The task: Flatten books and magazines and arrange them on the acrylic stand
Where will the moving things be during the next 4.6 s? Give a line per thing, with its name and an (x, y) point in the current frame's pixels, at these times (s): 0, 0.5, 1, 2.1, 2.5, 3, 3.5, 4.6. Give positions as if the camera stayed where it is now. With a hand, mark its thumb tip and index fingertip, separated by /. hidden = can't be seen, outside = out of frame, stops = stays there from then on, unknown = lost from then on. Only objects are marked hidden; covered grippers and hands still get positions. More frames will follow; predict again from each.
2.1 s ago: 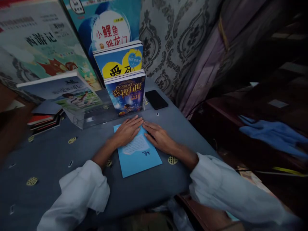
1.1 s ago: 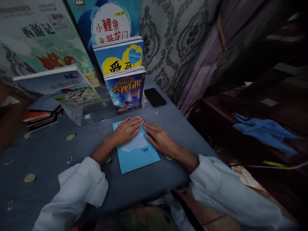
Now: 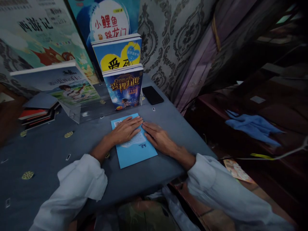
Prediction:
paperback with a girl on the front cover and a light blue back: (133, 139) (133, 139) (132, 139) (132, 139) (132, 139) (132, 140) (129, 129) (128, 129)
left hand: (140, 130)/(144, 122) (141, 133)/(145, 124) (143, 138)/(147, 128) (149, 155)/(154, 140) (151, 163)/(156, 146) (151, 164)/(155, 148) (146, 148)/(151, 135) (140, 148)/(151, 138)
right hand: (145, 134)/(139, 127) (145, 138)/(140, 130) (147, 142)/(141, 133) (155, 159)/(148, 147) (157, 166)/(150, 152) (159, 163)/(150, 154) (154, 146)/(145, 141) (154, 150)/(145, 142)

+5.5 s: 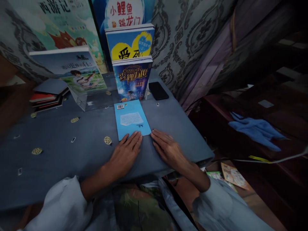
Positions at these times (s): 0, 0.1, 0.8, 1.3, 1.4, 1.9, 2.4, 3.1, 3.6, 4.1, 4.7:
paperback with a girl on the front cover and a light blue back: (132, 119) (132, 119) (130, 119) (129, 118) (130, 119) (130, 118) (130, 118) (132, 119) (136, 130) (137, 135) (138, 135)
left hand: (138, 149)/(144, 137) (135, 150)/(140, 138) (127, 154)/(132, 140) (122, 157)/(130, 143) (121, 158)/(129, 144) (118, 149)/(125, 134) (118, 131)/(123, 121) (119, 114)/(121, 107) (121, 125)/(122, 115) (122, 129)/(123, 117) (127, 127)/(124, 116)
right hand: (154, 142)/(148, 135) (154, 142)/(147, 134) (143, 146)/(134, 139) (128, 146)/(120, 137) (126, 143)/(119, 136) (125, 134)/(117, 129) (128, 128)/(121, 122) (127, 117)/(122, 111) (128, 126)/(123, 118) (124, 127)/(119, 118) (124, 126)/(121, 116)

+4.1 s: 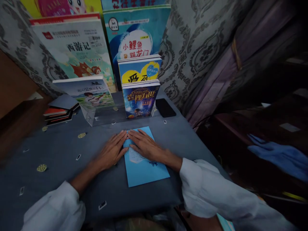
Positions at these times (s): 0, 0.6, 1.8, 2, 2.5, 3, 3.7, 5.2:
paperback with a girl on the front cover and a light blue back: (143, 155) (144, 156) (144, 156) (143, 156) (143, 156) (143, 156) (142, 155) (143, 200)
left hand: (128, 149)/(129, 135) (133, 146)/(130, 133) (151, 144)/(148, 128) (152, 142)/(149, 127) (152, 142)/(150, 128) (153, 147)/(154, 133) (148, 147)/(149, 130) outside/(150, 224)
right hand: (129, 146)/(125, 136) (130, 145)/(127, 133) (151, 124)/(142, 123) (152, 125)/(143, 123) (151, 141)/(145, 131) (153, 154)/(147, 140) (152, 164)/(149, 145) (166, 213)/(155, 194)

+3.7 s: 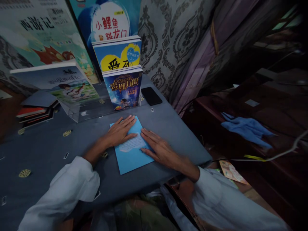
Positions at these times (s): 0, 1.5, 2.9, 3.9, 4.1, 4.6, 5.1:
paperback with a girl on the front cover and a light blue back: (132, 144) (134, 183) (124, 137) stops
left hand: (137, 135)/(138, 119) outside/(139, 201) (109, 134)/(108, 124) (116, 129)/(115, 119) (121, 127)/(120, 118) (128, 123)/(129, 114) (127, 122)/(130, 113)
right hand: (142, 150)/(138, 134) (156, 189)/(145, 175) (122, 135)/(118, 128) (126, 123)/(123, 115) (128, 121)/(124, 113) (132, 118)/(127, 107) (133, 121)/(126, 113)

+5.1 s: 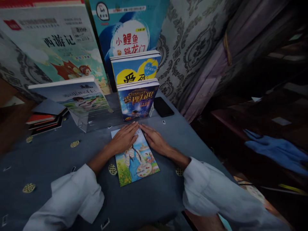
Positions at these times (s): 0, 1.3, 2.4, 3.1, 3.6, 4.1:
left hand: (138, 136)/(141, 126) (144, 153)/(149, 143) (154, 184)/(164, 168) (152, 193)/(159, 174) (136, 201)/(144, 182) (119, 205)/(127, 187)
right hand: (144, 134)/(137, 126) (153, 164)/(143, 152) (165, 191)/(154, 171) (167, 192)/(156, 175) (167, 189)/(157, 174) (133, 205)/(121, 182)

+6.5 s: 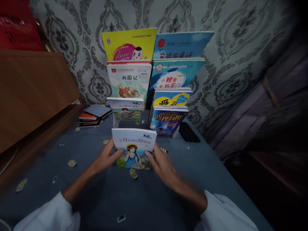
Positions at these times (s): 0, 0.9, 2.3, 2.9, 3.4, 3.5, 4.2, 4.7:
paperback with a girl on the front cover and a light blue back: (134, 150) (128, 105) stops
left hand: (125, 149)/(125, 138) (116, 107)/(114, 100) (115, 103)/(115, 103) (113, 98)/(113, 103) (114, 96)/(112, 104) (113, 97)/(113, 104) (114, 98)/(113, 103) (115, 100)/(114, 104)
right hand: (146, 154)/(143, 144) (140, 106)/(138, 105) (138, 111)/(138, 106) (139, 112)/(139, 105) (140, 112)/(139, 105) (140, 112)/(139, 105) (142, 110)/(140, 102) (141, 109)/(140, 99)

